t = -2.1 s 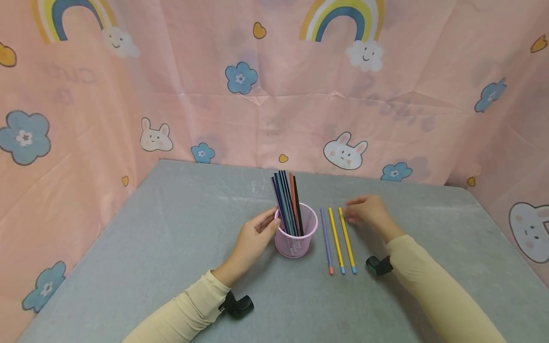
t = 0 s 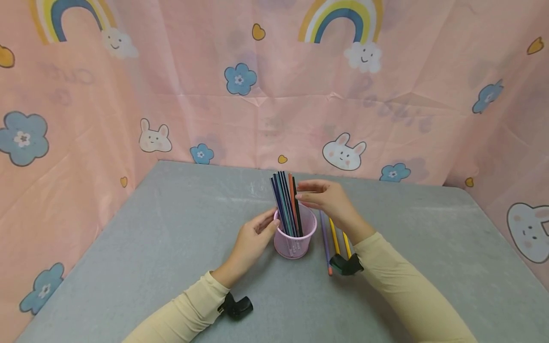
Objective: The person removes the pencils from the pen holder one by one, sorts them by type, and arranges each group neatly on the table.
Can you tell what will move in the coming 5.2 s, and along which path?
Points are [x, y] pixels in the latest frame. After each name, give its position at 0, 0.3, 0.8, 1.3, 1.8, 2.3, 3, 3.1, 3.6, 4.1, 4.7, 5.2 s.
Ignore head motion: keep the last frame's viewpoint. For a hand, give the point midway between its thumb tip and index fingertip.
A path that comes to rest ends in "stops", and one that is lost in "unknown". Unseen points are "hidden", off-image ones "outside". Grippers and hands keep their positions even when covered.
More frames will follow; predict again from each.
black pencil: [298, 210] [298, 210] [298, 210] [299, 209] [306, 205] [311, 202] [324, 189] [330, 185] [355, 193] [366, 210] [366, 228] [362, 234]
right hand: [305, 189] [303, 188] [303, 188] [306, 186] [314, 182] [321, 177] [337, 164] [344, 160] [368, 168] [374, 187] [370, 198] [365, 205]

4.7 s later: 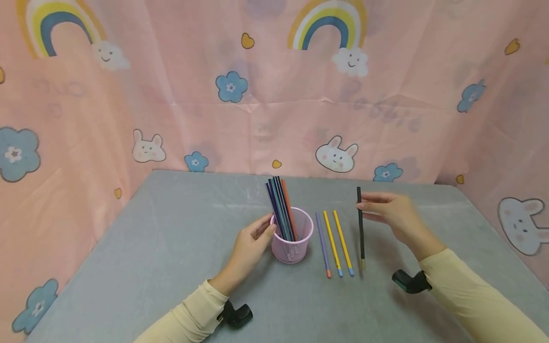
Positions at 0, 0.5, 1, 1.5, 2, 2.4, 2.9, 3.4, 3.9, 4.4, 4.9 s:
black pencil: [361, 229] [358, 235] [355, 239] stops
orange pencil: [290, 212] [290, 212] [290, 212] [290, 212] [290, 212] [290, 212] [290, 212] [291, 212] [292, 209] [300, 201] [308, 197]
right hand: [364, 198] [359, 206] [355, 213] [353, 218] [352, 217] [332, 200] [304, 197] [292, 193] [295, 188] [304, 180] [315, 176]

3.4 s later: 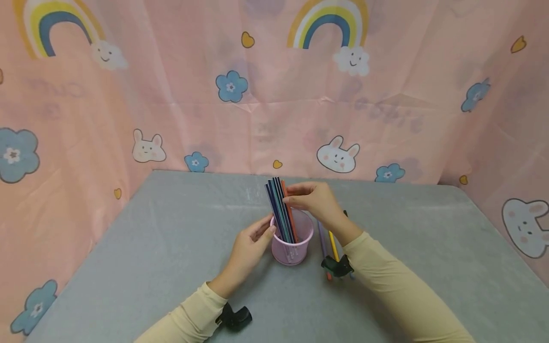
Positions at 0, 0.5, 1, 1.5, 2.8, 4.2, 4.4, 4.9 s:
orange pencil: [291, 213] [293, 210] [301, 203] [308, 199] [358, 206] [371, 238] [370, 240] [367, 242]
right hand: [292, 194] [296, 189] [305, 181] [316, 177] [363, 181] [373, 214] [372, 216] [368, 220]

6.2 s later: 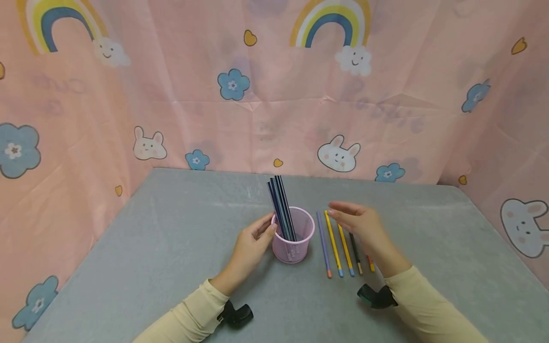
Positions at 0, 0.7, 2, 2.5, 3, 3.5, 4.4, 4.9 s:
dark blue striped pencil: [277, 213] [277, 213] [277, 213] [277, 213] [277, 213] [278, 214] [273, 202] [269, 192]
left hand: [284, 218] [283, 218] [283, 217] [284, 217] [280, 195] [282, 193] [277, 177] [270, 163]
right hand: [336, 206] [316, 216] [312, 217] stops

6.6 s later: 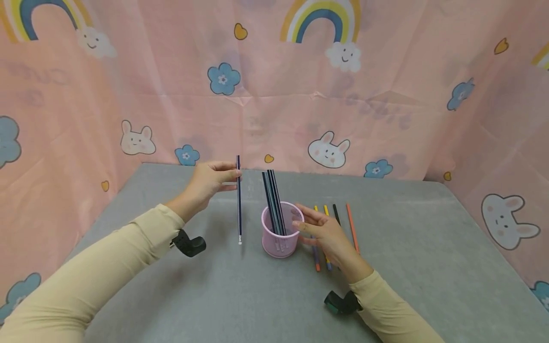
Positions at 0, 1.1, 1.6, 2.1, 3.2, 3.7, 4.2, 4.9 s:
dark blue striped pencil: [239, 200] [240, 221] [239, 224] [240, 226] [239, 230] [238, 230] [237, 231] [237, 234]
left hand: [250, 170] [254, 193] [254, 198] [254, 201] [254, 205] [254, 206] [252, 203] [260, 189]

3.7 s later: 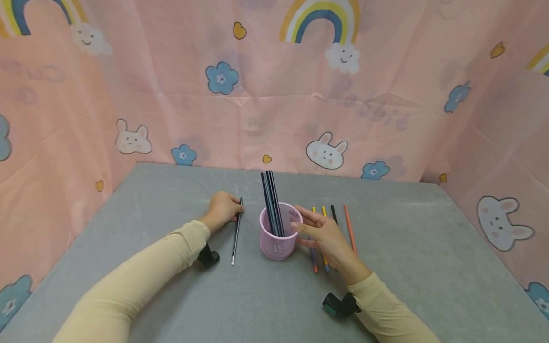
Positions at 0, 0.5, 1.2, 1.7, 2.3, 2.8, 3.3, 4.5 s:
dark blue striped pencil: [268, 206] [268, 206] [268, 206] [268, 206] [268, 206] [268, 206] [268, 206] [262, 194]
left hand: [252, 207] [250, 204] [258, 190] [268, 194] [275, 197] [276, 194] [276, 195] [271, 181]

